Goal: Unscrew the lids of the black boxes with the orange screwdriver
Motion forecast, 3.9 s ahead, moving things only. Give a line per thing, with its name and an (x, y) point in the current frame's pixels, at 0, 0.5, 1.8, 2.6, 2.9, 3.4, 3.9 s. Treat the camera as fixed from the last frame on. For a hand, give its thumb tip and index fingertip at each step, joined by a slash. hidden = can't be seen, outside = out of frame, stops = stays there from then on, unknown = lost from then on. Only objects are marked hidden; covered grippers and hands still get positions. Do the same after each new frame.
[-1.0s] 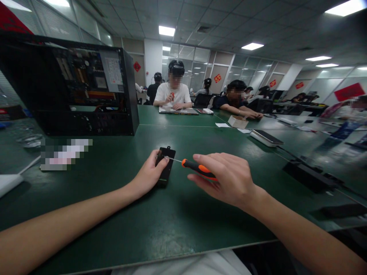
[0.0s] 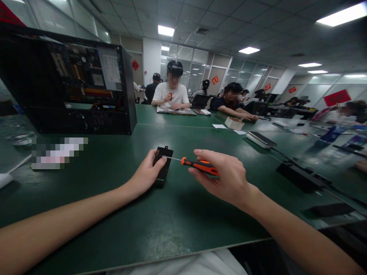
orange and black screwdriver: (194, 164) (193, 161) (201, 175) (197, 173) stops
right hand: (191, 170)/(193, 155) (192, 169)/(197, 150) (199, 176)/(199, 174) (196, 178)/(191, 173) (200, 175)/(195, 169) (196, 180)/(196, 165) (200, 179)/(194, 171)

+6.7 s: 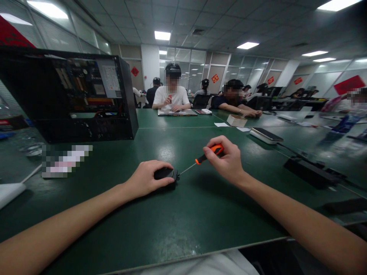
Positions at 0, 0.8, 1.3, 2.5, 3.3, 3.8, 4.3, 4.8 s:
orange and black screwdriver: (204, 157) (203, 158) (204, 159) (205, 169) (201, 168) (197, 181) (198, 215) (197, 210)
right hand: (204, 149)/(208, 149) (205, 148)/(209, 148) (202, 157)/(206, 157) (200, 177)/(211, 174) (195, 175)/(205, 174) (192, 188)/(204, 193) (176, 198)/(185, 197) (176, 196)/(186, 193)

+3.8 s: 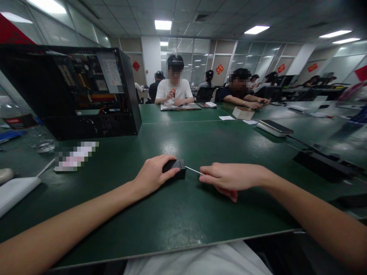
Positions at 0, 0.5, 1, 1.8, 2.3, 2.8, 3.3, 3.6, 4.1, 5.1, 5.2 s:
orange and black screwdriver: (202, 174) (204, 207) (202, 203) (204, 197) (208, 177) (188, 181) stops
black box with green circuit board: (175, 168) (175, 168) (174, 167) (174, 167) (174, 167) (173, 167) (171, 171) stops
flat black box lid: (174, 163) (175, 164) (174, 162) (174, 161) (173, 160) (173, 161) (170, 163) (170, 163) (171, 156) (174, 154) (174, 155)
left hand: (178, 170)/(177, 161) (179, 169)/(177, 161) (178, 168)/(177, 160) (178, 166)/(177, 157) (177, 164)/(177, 156) (178, 165)/(178, 157) (168, 172)/(169, 152) (159, 171)/(162, 159) (159, 162)/(160, 155) (164, 153)/(162, 152) (165, 156)/(164, 152)
right hand: (197, 181)/(209, 186) (181, 191)/(190, 190) (181, 189)/(191, 186) (183, 186)/(193, 183) (188, 164)/(194, 164) (181, 169)/(178, 153) (181, 168)/(178, 159) (181, 167)/(178, 158) (184, 164)/(180, 153) (187, 152)/(186, 158) (188, 151)/(186, 157)

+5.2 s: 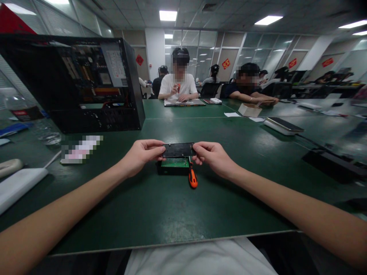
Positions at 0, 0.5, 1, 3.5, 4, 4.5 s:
black box with green circuit board: (174, 167) (174, 167) (174, 167) (275, 138) (279, 139) (289, 140)
flat black box lid: (178, 150) (180, 149) (174, 138) (164, 149) (163, 148) (175, 153)
left hand: (169, 150)/(167, 147) (170, 156)/(171, 150) (172, 153)/(169, 149) (167, 154)/(169, 148) (164, 153)/(169, 148) (176, 158)/(182, 153)
right hand: (192, 146)/(190, 152) (195, 146)/(192, 141) (185, 172)/(180, 152) (265, 126)/(268, 123) (277, 130)/(279, 126) (181, 158)/(181, 156)

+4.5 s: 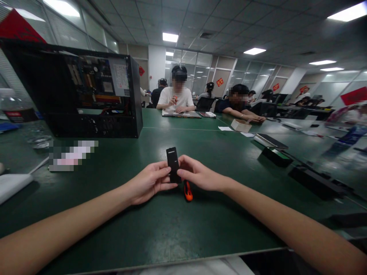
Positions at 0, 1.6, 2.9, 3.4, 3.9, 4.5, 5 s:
orange and black screwdriver: (188, 189) (188, 189) (188, 189) (188, 189) (183, 182) stops
flat black box lid: (173, 164) (269, 152) (265, 157) (274, 155) stops
black box with screwed-on lid: (314, 182) (314, 182) (314, 182) (314, 182) (315, 181) (289, 166) (191, 159)
left hand: (173, 169)/(179, 164) (174, 174)/(178, 175) (177, 176)/(178, 177) (186, 214)/(199, 194) (183, 197)/(192, 184) (181, 193)/(187, 178) (179, 189)/(184, 175)
right hand: (179, 169)/(178, 168) (273, 149)/(275, 150) (262, 149)/(277, 147) (294, 150)/(303, 158) (311, 178)/(326, 184) (283, 167)/(295, 168) (192, 164)/(198, 160)

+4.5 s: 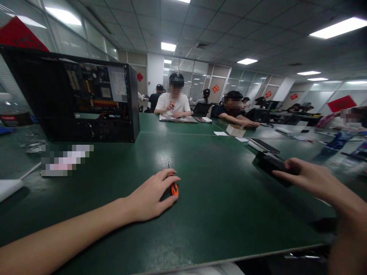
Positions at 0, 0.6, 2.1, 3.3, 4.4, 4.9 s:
orange and black screwdriver: (173, 185) (175, 187) (176, 182) (197, 154) (195, 159) (196, 158)
black box with screwed-on lid: (275, 170) (186, 163) (182, 174) (181, 180) stops
left hand: (176, 197)/(182, 183) (174, 194)/(179, 180) (172, 187)/(177, 183) (176, 185)/(178, 173) (179, 186)/(180, 175) (179, 186)/(180, 175)
right hand: (274, 171)/(286, 173) (187, 169)/(193, 165) unknown

